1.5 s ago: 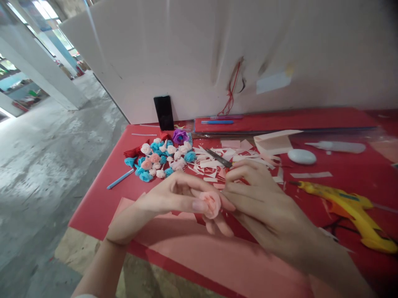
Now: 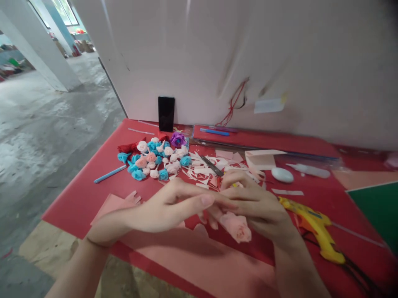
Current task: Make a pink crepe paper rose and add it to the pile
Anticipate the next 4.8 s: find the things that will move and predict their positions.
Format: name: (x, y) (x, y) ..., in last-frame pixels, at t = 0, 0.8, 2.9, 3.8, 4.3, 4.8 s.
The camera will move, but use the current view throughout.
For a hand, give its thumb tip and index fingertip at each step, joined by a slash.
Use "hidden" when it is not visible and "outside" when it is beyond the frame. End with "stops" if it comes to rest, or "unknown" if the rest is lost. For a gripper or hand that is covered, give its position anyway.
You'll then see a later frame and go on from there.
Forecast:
pink crepe paper rose: (238, 228) (231, 217) hidden hidden (251, 172) (243, 171)
pink crepe paper petal: hidden hidden hidden hidden (206, 201) (210, 194)
left hand: (217, 198)/(244, 215) (224, 205)/(232, 209) (201, 232)/(205, 232) (202, 223)/(203, 228) (207, 191)/(194, 189) (220, 191)/(198, 186)
right hand: (229, 207)/(218, 214) (221, 196)/(215, 208) unknown

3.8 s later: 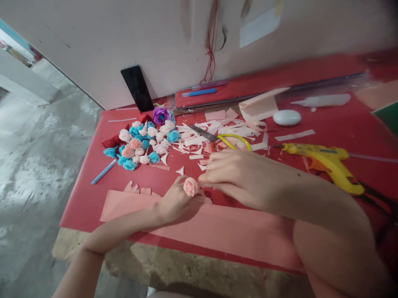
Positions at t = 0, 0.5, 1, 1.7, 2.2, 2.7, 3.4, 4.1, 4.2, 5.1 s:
pink crepe paper rose: hidden (220, 127) (212, 129) (185, 150) (184, 186) (218, 182) (203, 186) (197, 165) (196, 165) (180, 161)
pink crepe paper petal: hidden (187, 176) (181, 169) (163, 148) hidden hidden (164, 152) (179, 163) (177, 165) (169, 154)
left hand: (201, 194)/(204, 198) (186, 165)/(174, 167) (187, 163)/(170, 163) (181, 159)/(192, 172) (178, 183)/(173, 181) (165, 167)/(174, 167) (172, 156)/(165, 147) (173, 163)/(190, 161) (175, 166)/(192, 161) (184, 166)/(185, 162)

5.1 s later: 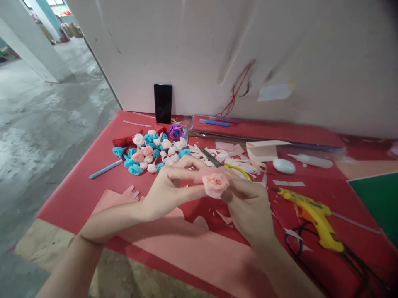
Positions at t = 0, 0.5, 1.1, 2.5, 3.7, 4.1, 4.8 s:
pink crepe paper rose: (215, 184) (212, 181) (212, 179) (213, 177) (197, 192) (197, 200) (199, 211)
pink crepe paper petal: (204, 175) (208, 169) (210, 165) (207, 167) (212, 189) (208, 200) (215, 210)
left hand: (216, 189)/(225, 187) (219, 186)/(220, 183) (220, 184)/(218, 185) (220, 186)/(212, 174) (214, 195)/(219, 173) (203, 204)/(237, 196) (204, 207)/(232, 216)
right hand: (205, 181)/(198, 185) (207, 179)/(208, 177) (213, 180)/(212, 177) (212, 186)/(215, 194) (212, 194)/(214, 205) (217, 203)/(212, 212) (215, 208)/(214, 225)

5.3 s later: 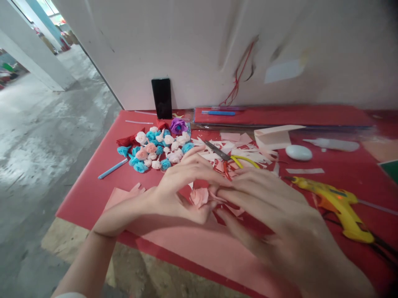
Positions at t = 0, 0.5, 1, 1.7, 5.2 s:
pink crepe paper rose: (199, 196) (199, 192) (204, 188) (217, 175) (214, 190)
left hand: (220, 200)/(230, 190) (216, 197)/(232, 188) (210, 189)/(229, 181) (225, 195)/(205, 182) (199, 181)/(200, 183)
right hand: (223, 197)/(214, 201) (228, 193)/(213, 201) (227, 189)/(219, 205) (231, 177)/(214, 186) (218, 189)/(214, 207)

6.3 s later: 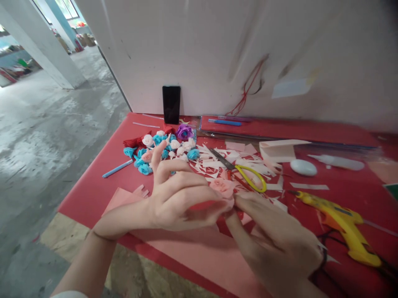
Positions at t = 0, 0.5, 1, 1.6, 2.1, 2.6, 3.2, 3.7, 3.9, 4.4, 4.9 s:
pink crepe paper rose: (222, 190) (220, 190) (218, 195) (209, 227) (209, 232) (213, 229) (215, 242) (218, 238) (216, 235) (224, 193) (226, 183)
right hand: (232, 196)/(225, 213) (229, 198)/(218, 200) (230, 196)/(217, 212) (221, 221)/(207, 235) (219, 227)/(217, 242) (224, 221)/(221, 241) (236, 226)/(217, 230) (239, 222)/(229, 238) (232, 224)/(219, 242) (227, 197)/(233, 226) (228, 188)/(236, 222)

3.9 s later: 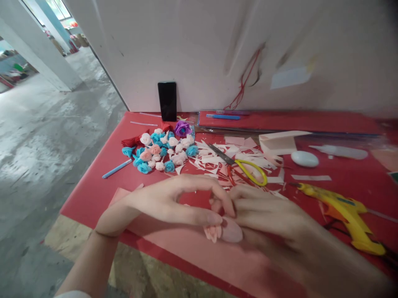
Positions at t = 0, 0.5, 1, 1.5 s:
pink crepe paper rose: (214, 231) (221, 189) (223, 178) (217, 178)
left hand: (226, 225)/(230, 223) (229, 205)/(235, 179) (231, 194)/(224, 168) (225, 188)/(209, 173)
right hand: (230, 219)/(218, 238) (224, 193)/(232, 222) (225, 183)/(234, 217) (223, 187)/(231, 219)

